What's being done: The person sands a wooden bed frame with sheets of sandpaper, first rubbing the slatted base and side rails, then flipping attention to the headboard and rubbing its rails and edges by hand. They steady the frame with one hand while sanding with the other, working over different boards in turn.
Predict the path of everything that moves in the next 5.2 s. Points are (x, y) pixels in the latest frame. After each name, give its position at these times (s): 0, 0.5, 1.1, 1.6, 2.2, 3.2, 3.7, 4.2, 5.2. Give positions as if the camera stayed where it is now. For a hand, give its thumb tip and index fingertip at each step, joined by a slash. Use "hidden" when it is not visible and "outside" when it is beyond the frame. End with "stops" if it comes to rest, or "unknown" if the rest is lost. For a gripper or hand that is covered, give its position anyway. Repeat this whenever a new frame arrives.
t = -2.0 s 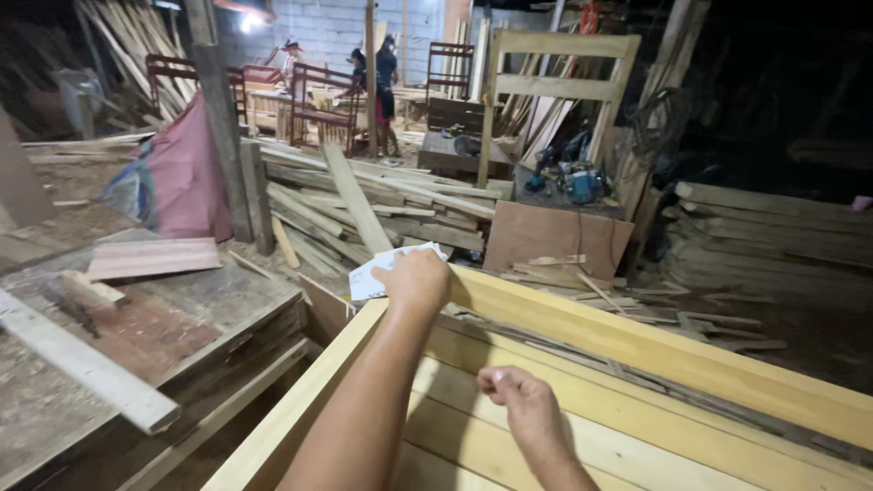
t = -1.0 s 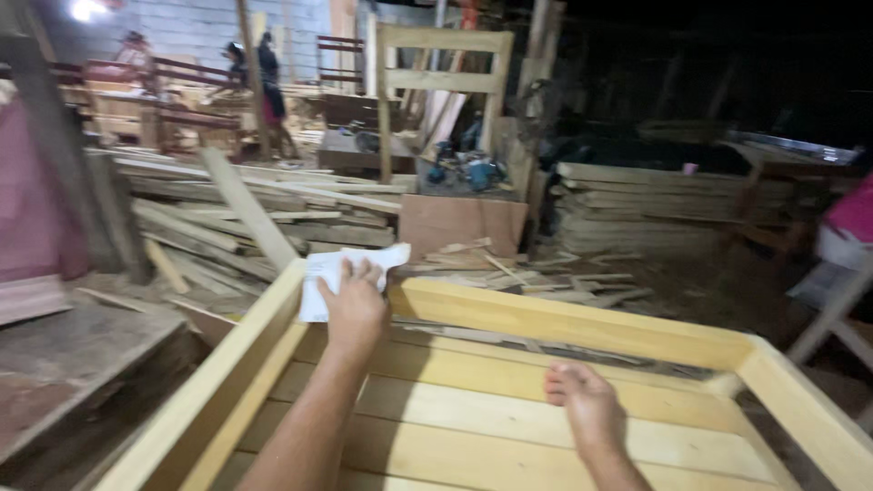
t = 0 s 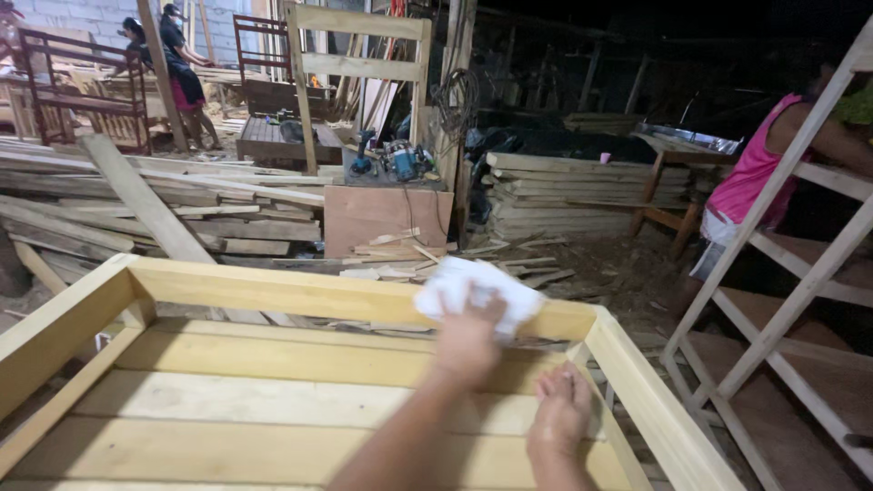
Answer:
folded white-backed sandpaper sheet: (476, 293) (356, 278) (556, 294) (559, 292) (572, 296) (572, 298) (549, 310) (252, 331) (291, 368)
left hand: (495, 331)/(507, 295) (386, 302)/(388, 268) (603, 321)/(586, 316) (619, 306)/(591, 309) (614, 329)/(602, 321) (617, 337)/(599, 326) (570, 362)/(579, 341) (311, 326)/(310, 326) (342, 376)/(332, 368)
right hand: (566, 367)/(565, 355) (585, 367)/(570, 364) (577, 373)/(559, 370) (574, 362)/(562, 352) (583, 368)/(569, 356) (604, 369)/(586, 356) (615, 367)/(590, 349) (596, 351)/(578, 342) (550, 333)/(535, 336)

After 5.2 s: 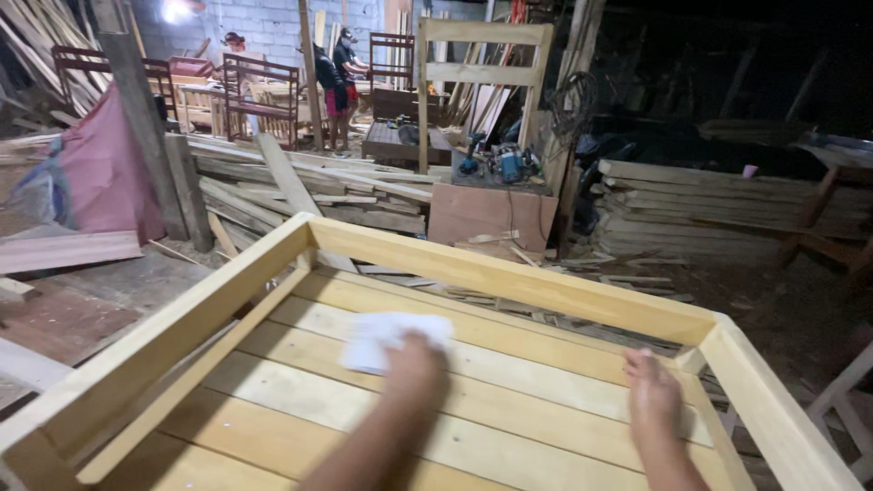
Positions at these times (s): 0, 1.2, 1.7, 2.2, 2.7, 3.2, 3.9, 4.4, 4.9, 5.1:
folded white-backed sandpaper sheet: (396, 341) (491, 351) (557, 344) (463, 347) (660, 393) (672, 400) (687, 408) (536, 371) (541, 376) (624, 396)
left hand: (437, 355)/(428, 347) (449, 324)/(455, 291) (395, 342)/(386, 312) (395, 333)/(389, 328) (400, 335)/(388, 325) (403, 341)/(395, 333) (413, 344)/(400, 332) (417, 338)/(406, 331) (458, 361)/(450, 345) (450, 361)/(441, 347)
right hand: (646, 349)/(629, 351) (494, 351)/(492, 331) (565, 358)/(571, 346) (462, 376)/(449, 351) (636, 403)/(633, 384) (669, 417)/(658, 398) (670, 418)/(664, 397) (536, 392)/(524, 377) (555, 407)/(538, 382) (617, 412)/(603, 389)

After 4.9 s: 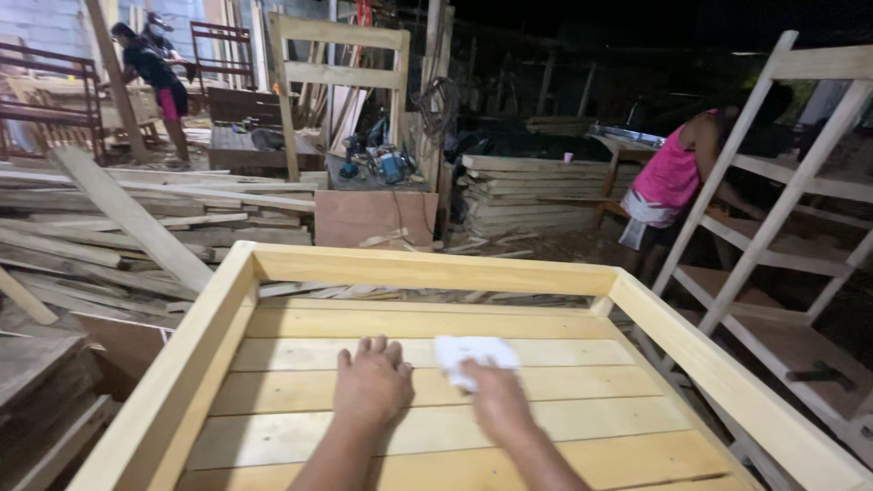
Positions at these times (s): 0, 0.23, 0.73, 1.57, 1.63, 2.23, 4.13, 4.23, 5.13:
folded white-backed sandpaper sheet: (475, 359) (542, 356) (612, 346) (607, 352) (596, 338) (538, 342) (344, 322) (338, 322) (359, 348)
left hand: (403, 366)/(389, 352) (395, 368)/(380, 356) (497, 392)/(471, 359) (488, 374)/(464, 344) (487, 375)/(463, 345) (468, 368)/(448, 350) (327, 325)/(322, 319) stops
right hand: (492, 382)/(473, 365) (540, 372)/(524, 356) (600, 349)/(592, 344) (597, 358)/(590, 350) (590, 352)/(585, 341) (539, 364)/(524, 341) (312, 335)/(311, 324) (314, 336)/(311, 329) (362, 385)/(348, 376)

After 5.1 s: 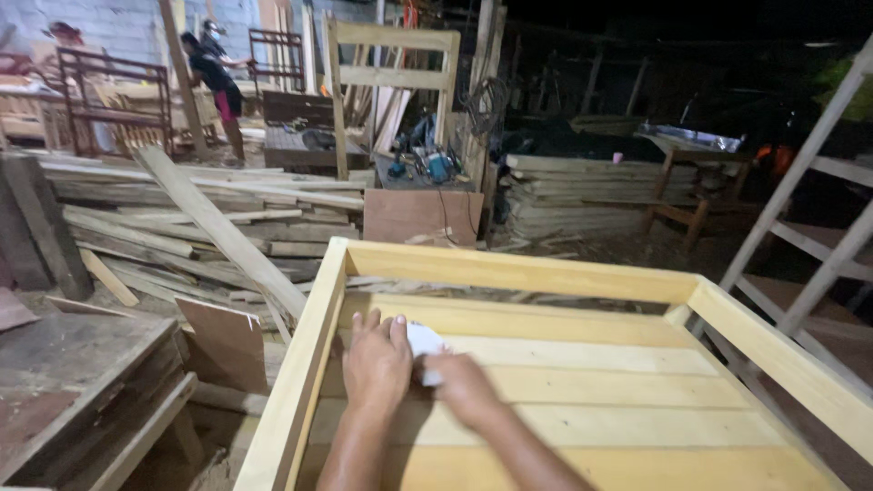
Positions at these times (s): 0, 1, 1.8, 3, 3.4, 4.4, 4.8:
folded white-backed sandpaper sheet: (424, 348) (477, 360) (458, 353) (539, 376) (676, 385) (515, 361) (525, 397)
left hand: (399, 319)/(392, 318) (416, 321)/(412, 322) (422, 318)/(412, 318) (449, 401)/(406, 363) (426, 408)/(371, 372) (432, 409)/(380, 371) (444, 407)/(399, 369)
right hand: (428, 384)/(413, 375) (462, 391)/(444, 363) (405, 383)/(403, 364) (524, 391)/(511, 376) (635, 384)/(632, 368) (502, 380)/(486, 362) (516, 427)/(495, 402)

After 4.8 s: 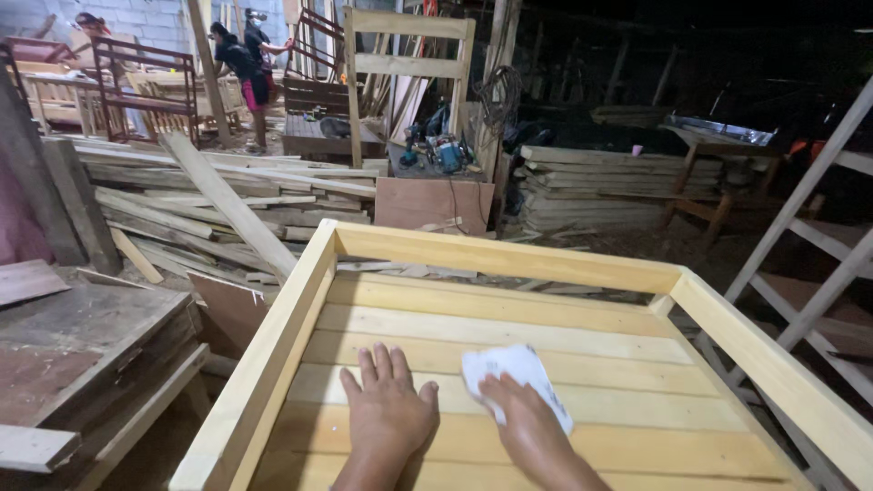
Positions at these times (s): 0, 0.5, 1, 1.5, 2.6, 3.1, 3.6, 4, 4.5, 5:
folded white-backed sandpaper sheet: (514, 381) (512, 386) (583, 374) (591, 410) (762, 401) (670, 317) (613, 273) (549, 254) (546, 290) (550, 286)
left hand: (430, 384)/(389, 347) (440, 383)/(402, 347) (446, 391)/(411, 350) (487, 406)/(469, 364) (657, 420)/(622, 377) (638, 366)/(615, 341) (622, 375)/(615, 344) (590, 383)/(568, 377) (609, 407)/(596, 405) (590, 378)/(581, 381)
right hand: (504, 409)/(484, 384) (491, 413)/(477, 388) (569, 385)/(555, 365) (569, 427)/(564, 411) (754, 436)/(721, 404) (671, 342)/(654, 329) (607, 290)/(592, 280) (549, 274)/(536, 264) (540, 307)/(521, 297) (549, 300)/(533, 307)

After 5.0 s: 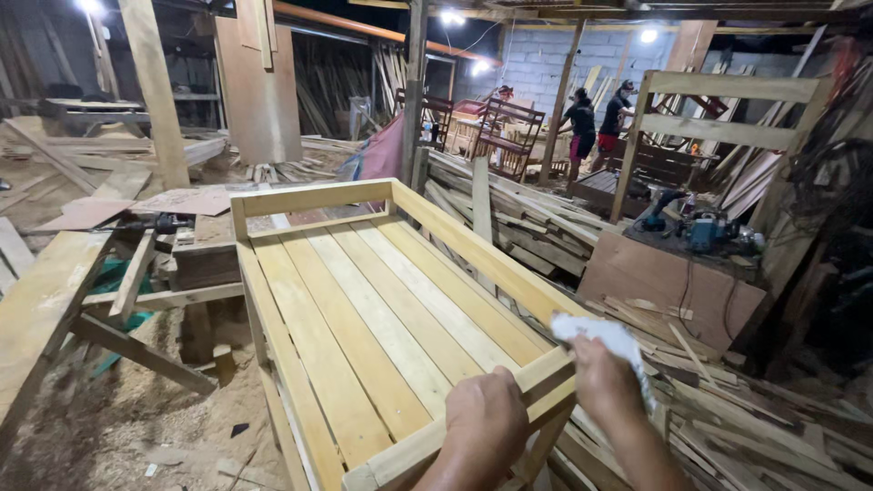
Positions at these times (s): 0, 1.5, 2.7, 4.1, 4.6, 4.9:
folded white-backed sandpaper sheet: (604, 346) (552, 299) (566, 303) (563, 303) (562, 305) (567, 311)
left hand: (513, 405)/(505, 402) (474, 389)/(453, 395) (491, 393)/(474, 392) (491, 394)/(463, 400) (485, 396)/(461, 390) (481, 396)/(459, 398)
right hand: (583, 352)/(576, 356) (536, 318)/(523, 304) (559, 321)/(549, 309) (546, 316)/(539, 302) (546, 320)/(535, 309) (551, 328)/(541, 316)

